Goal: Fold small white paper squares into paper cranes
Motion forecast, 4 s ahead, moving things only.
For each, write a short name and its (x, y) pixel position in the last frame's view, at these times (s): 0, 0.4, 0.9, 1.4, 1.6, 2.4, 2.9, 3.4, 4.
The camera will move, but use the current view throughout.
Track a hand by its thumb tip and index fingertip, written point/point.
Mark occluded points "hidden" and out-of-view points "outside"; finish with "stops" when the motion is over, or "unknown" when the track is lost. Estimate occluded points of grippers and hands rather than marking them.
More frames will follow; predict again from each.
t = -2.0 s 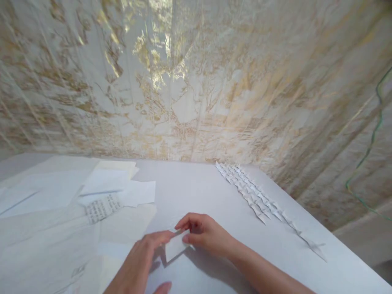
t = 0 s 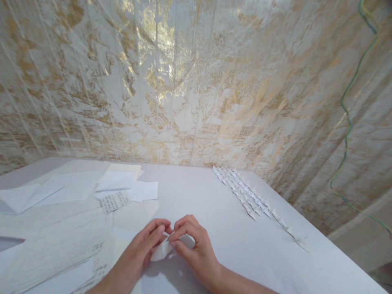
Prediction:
small white folded paper: (163, 248) (165, 244) (167, 241) (170, 232) (171, 229) (170, 240) (168, 247) (166, 239) (169, 241)
left hand: (166, 226)/(169, 231) (168, 237)/(165, 244) (167, 234)/(163, 244) (168, 234)/(163, 248) (171, 235)/(163, 254) (168, 240)/(164, 253) (169, 236)/(164, 251) (173, 235)/(161, 250) (168, 231)/(159, 256)
right hand: (169, 240)/(169, 245) (171, 236)/(173, 238) (168, 238)/(170, 239) (175, 233)/(180, 241) (169, 245)/(173, 251) (170, 237)/(173, 241) (170, 240)/(170, 243) (169, 234)/(174, 238) (167, 231)/(174, 237)

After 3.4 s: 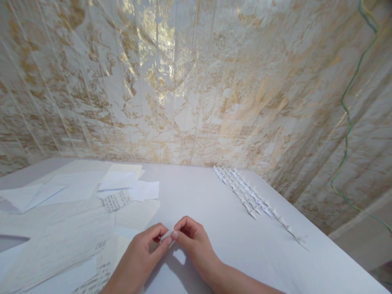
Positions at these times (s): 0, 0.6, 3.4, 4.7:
small white folded paper: (168, 238) (171, 240) (178, 237) (177, 241)
left hand: (174, 234)/(163, 249) (170, 229)/(161, 254) (169, 279)/(178, 255) (166, 271)/(181, 251)
right hand: (171, 233)/(176, 237) (169, 229)/(176, 235) (186, 239)/(178, 224) (181, 238)/(178, 236)

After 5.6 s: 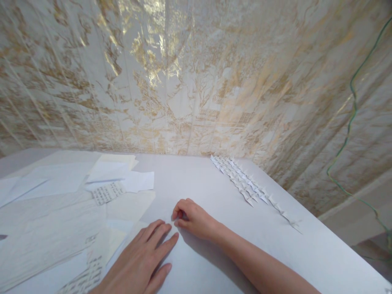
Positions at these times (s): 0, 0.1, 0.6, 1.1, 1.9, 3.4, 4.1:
small white folded paper: (173, 228) (174, 229) (173, 235) (171, 236) (171, 236) (169, 239) (167, 233)
left hand: (164, 260)/(180, 240) (164, 262)/(180, 240) (163, 246)/(175, 237) (167, 233)/(169, 241) (165, 233)/(165, 242) (165, 230)/(166, 235) (164, 232)/(167, 233)
right hand: (178, 225)/(174, 221) (178, 222)/(174, 219) (184, 243)/(175, 244) (181, 248)/(174, 247) (180, 250)/(176, 249) (176, 253)/(171, 250) (175, 252)/(169, 246)

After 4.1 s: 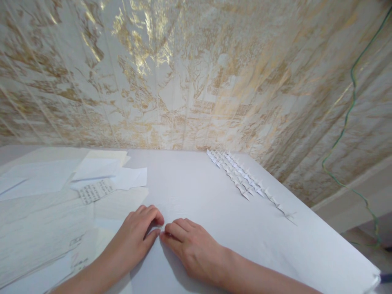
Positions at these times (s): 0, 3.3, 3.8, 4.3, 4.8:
small white folded paper: (160, 230) (168, 226) (168, 226) (165, 231) (163, 233)
right hand: (168, 249)/(162, 244) (177, 228)/(172, 220) (187, 218)/(172, 218) (175, 240)/(165, 236) (167, 244)/(169, 242)

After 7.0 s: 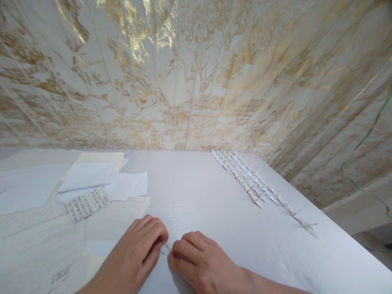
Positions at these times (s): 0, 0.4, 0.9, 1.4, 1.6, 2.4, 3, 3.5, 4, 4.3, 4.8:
small white folded paper: (166, 249) (167, 248) (170, 253) (170, 252) (169, 249) (166, 252) (163, 242) (166, 246) (163, 251) (165, 260) (166, 255)
left hand: (159, 239)/(162, 249) (165, 244)/(167, 243) (163, 245)/(169, 253) (165, 248)/(169, 254) (163, 245)/(168, 252) (164, 248)/(159, 260) (161, 239)/(154, 251) (162, 243)/(159, 254) (164, 243)/(158, 258) (168, 248)/(157, 264) (165, 248)/(158, 260)
right hand: (172, 269)/(170, 263) (172, 273)/(170, 265) (183, 273)/(176, 275) (191, 262)/(174, 267) (182, 252)/(174, 251) (169, 251)/(172, 257) (168, 251)/(175, 260) (168, 258)/(179, 266) (166, 260)/(175, 266) (170, 252)/(167, 253) (174, 251)/(174, 255)

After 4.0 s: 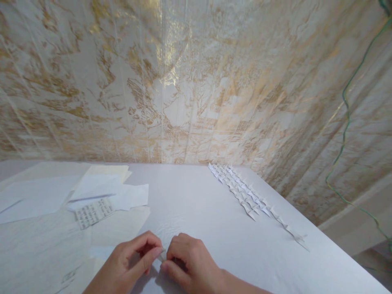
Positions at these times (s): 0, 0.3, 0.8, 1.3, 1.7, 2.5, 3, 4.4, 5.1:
small white folded paper: (162, 256) (163, 264) (164, 260) (166, 259) (164, 255) (163, 264) (166, 266) (168, 256) (166, 259)
left hand: (163, 247)/(157, 263) (167, 252)/(156, 269) (164, 253)/(157, 265) (164, 260)/(158, 271) (157, 252)/(151, 263) (157, 264)/(166, 266) (160, 262)/(166, 266) (162, 246)/(165, 256) (163, 247)/(168, 254)
right hand: (164, 265)/(173, 271) (169, 256)/(166, 257) (172, 256)/(172, 259) (166, 262)/(170, 261) (168, 256)/(174, 261) (166, 262)/(168, 266) (175, 259)/(170, 260) (172, 252)/(168, 252) (169, 256)/(167, 248)

